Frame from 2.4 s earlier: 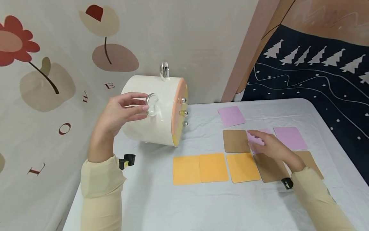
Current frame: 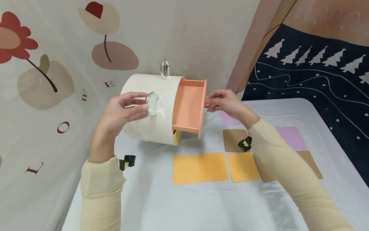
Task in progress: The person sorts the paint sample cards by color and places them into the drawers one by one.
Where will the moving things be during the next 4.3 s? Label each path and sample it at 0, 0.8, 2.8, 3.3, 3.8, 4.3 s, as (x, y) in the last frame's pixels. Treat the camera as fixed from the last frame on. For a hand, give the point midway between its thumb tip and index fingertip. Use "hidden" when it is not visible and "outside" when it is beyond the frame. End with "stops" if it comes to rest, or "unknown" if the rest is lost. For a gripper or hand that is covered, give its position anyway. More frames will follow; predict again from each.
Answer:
purple paint card: (292, 137) (292, 137) (289, 137) (281, 126) (271, 111) (258, 91)
right hand: (201, 101) (211, 103) (294, 138) unknown

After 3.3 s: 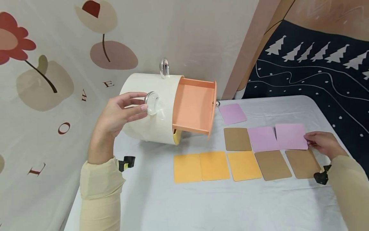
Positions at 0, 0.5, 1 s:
purple paint card: (283, 124) (273, 110) (259, 89)

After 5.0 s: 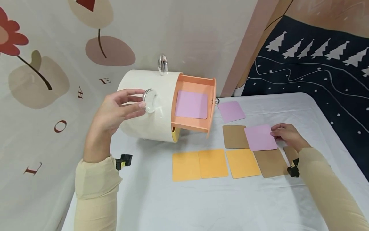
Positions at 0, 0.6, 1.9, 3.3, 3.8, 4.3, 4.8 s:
purple paint card: (261, 138) (271, 113) (197, 87) (193, 102) stops
right hand: (267, 131) (280, 106) (209, 80) (237, 107) (236, 111) (235, 114) (234, 117)

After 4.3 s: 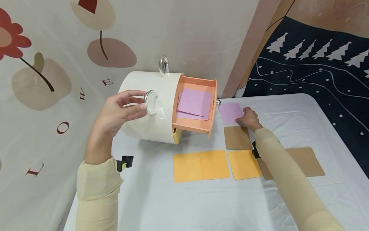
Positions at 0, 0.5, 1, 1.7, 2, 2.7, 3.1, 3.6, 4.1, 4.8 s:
purple paint card: (232, 113) (229, 114) (230, 115) (241, 111) (247, 95) (235, 73) (207, 83) (198, 93) (192, 103) (192, 103)
right hand: (236, 115) (235, 118) (238, 118) (251, 111) (258, 98) (250, 77) (220, 85) (209, 91) (217, 93) (215, 102)

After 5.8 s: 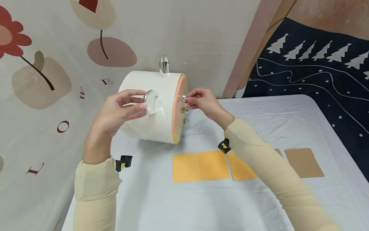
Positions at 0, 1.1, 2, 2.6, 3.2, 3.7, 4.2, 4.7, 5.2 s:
yellow drawer: (181, 118) (182, 117) (199, 114) stops
brown paint card: (304, 163) (304, 163) (304, 163) (304, 163) (304, 163) (304, 163) (304, 163) (304, 162) (303, 150)
right hand: (182, 98) (181, 112) (215, 115) (219, 113) (244, 128) (283, 136) (306, 151) (307, 158) unknown

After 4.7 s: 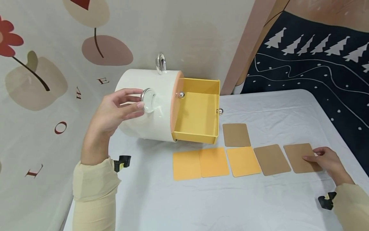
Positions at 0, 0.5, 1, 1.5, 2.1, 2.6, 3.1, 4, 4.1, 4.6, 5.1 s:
brown paint card: (303, 158) (302, 147) (302, 138) (262, 107) (212, 97) (199, 107) (200, 114) stops

